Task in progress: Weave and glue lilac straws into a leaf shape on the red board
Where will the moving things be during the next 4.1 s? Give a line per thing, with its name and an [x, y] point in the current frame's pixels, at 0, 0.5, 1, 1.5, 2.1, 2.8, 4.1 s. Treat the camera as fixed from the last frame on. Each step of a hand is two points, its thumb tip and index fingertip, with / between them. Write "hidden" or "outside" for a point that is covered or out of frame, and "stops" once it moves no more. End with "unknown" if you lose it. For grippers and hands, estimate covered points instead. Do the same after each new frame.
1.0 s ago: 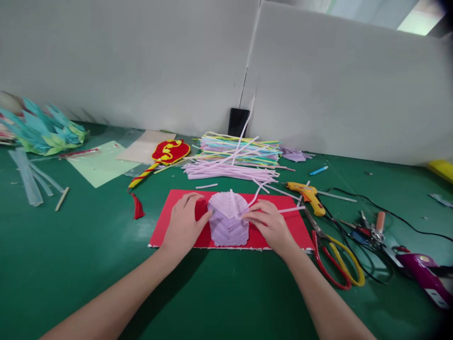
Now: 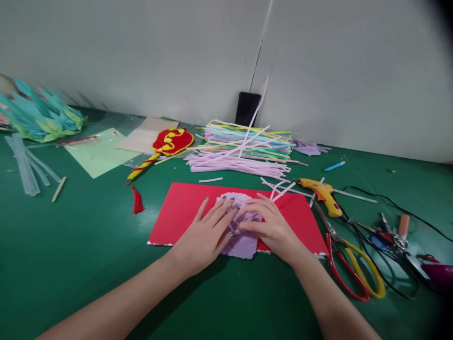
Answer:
lilac straw: [268, 207] [267, 204] [267, 203] [266, 203] [265, 202] [266, 203] [281, 229]
left hand: [231, 232]/[239, 211] [231, 233]/[235, 217] [233, 242]/[235, 218] [237, 259]/[236, 219] [238, 262]/[241, 223] [239, 255]/[233, 216] [233, 229]/[236, 231]

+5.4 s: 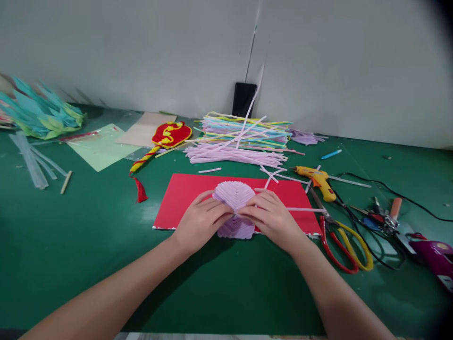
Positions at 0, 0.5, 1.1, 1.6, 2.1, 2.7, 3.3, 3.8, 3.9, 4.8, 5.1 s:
lilac straw: [277, 211] [263, 200] [265, 205] [264, 192] [265, 192] [262, 188] [268, 192] stops
left hand: [232, 213]/[234, 215] [237, 230]/[236, 235] [237, 232]/[239, 233] [235, 227]/[239, 204] [235, 233]/[233, 202] [236, 234]/[233, 202] [235, 236]/[234, 203] [236, 236]/[235, 202] [236, 237]/[236, 203] [236, 239]/[239, 208] [236, 238]/[239, 209]
right hand: [245, 215]/[238, 215] [244, 223]/[239, 232] [244, 228]/[241, 231] [242, 210]/[239, 214] [240, 208]/[236, 211] [243, 206]/[239, 209] [241, 206]/[237, 210] [240, 207]/[238, 209] [241, 206]/[238, 209] [255, 200]/[252, 200] [296, 181]/[294, 179]

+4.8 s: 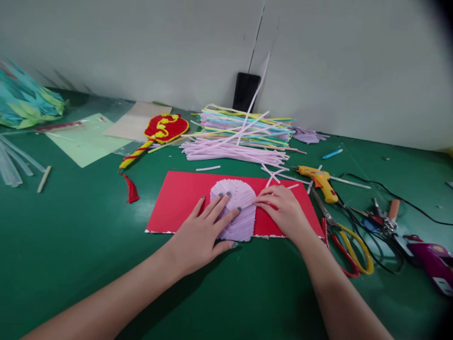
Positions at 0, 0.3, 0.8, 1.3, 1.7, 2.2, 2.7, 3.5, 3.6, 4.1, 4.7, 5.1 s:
yellow hot glue gun: [321, 179] [321, 179] [318, 176] [348, 160] [365, 150] [275, 186] [273, 190] [275, 193] [274, 195] stops
lilac straw: [270, 197] [272, 194] [267, 208] stops
right hand: [257, 202]/[253, 202] [301, 183]/[298, 180] [318, 180]/[322, 185] [350, 167]/[342, 180] [351, 166]/[352, 177] [273, 202]/[279, 191] [272, 206]/[277, 198] [275, 208]/[281, 195] [276, 210]/[278, 197] [279, 211]/[276, 201] [281, 210]/[278, 200] [283, 209]/[279, 200]

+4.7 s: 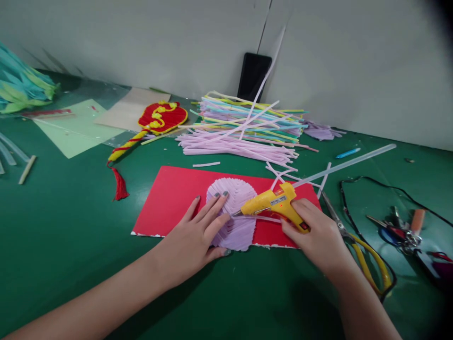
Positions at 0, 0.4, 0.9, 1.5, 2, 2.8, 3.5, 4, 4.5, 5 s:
yellow hot glue gun: [279, 201] [280, 202] [288, 199] [296, 198] [300, 197] [326, 189] stops
lilac straw: [271, 219] [271, 219] [271, 219] [271, 219] [271, 219] [271, 219] [271, 206] [272, 208] [273, 202] [273, 199]
right hand: [286, 217]/[284, 206] [288, 217]/[284, 205] [294, 216]/[291, 204] [302, 215]/[300, 203] [304, 215]/[304, 203] [319, 204]/[326, 198] [274, 208]/[272, 198] [272, 204]/[272, 206] [273, 201]/[271, 203] [273, 200]/[269, 201]

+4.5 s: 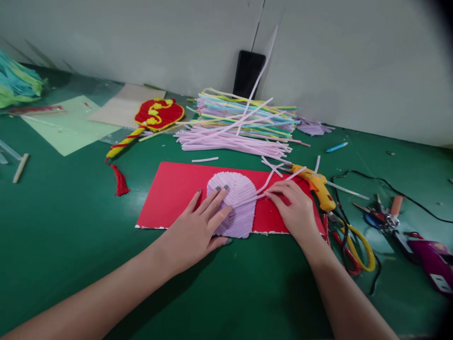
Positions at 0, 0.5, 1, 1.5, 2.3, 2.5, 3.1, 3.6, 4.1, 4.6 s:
right hand: [270, 192]/[268, 193] [269, 190]/[266, 191] [268, 189]/[262, 190] [269, 191]/[263, 186] [245, 233]/[244, 203] [246, 233]/[245, 203] [246, 230]/[246, 202] [246, 231]/[247, 203] [246, 230]/[249, 202] [248, 229]/[252, 201]

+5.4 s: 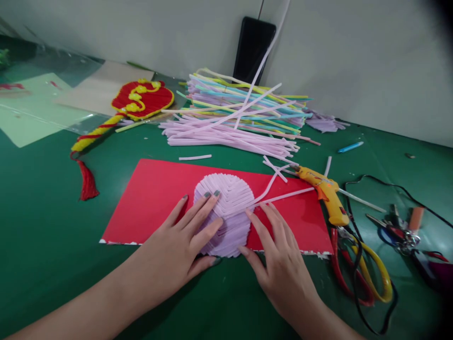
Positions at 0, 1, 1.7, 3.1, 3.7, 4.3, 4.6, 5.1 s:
lilac straw: [269, 200] [269, 200] [269, 200] [269, 200] [269, 200] [269, 200] [279, 212] [276, 203]
right hand: [243, 246]/[247, 212] [236, 250]/[236, 217] [237, 251]/[238, 216] [236, 250]/[238, 215] [239, 249]/[240, 215] [264, 226]/[258, 226] [259, 208]/[255, 216] [250, 200]/[247, 209]

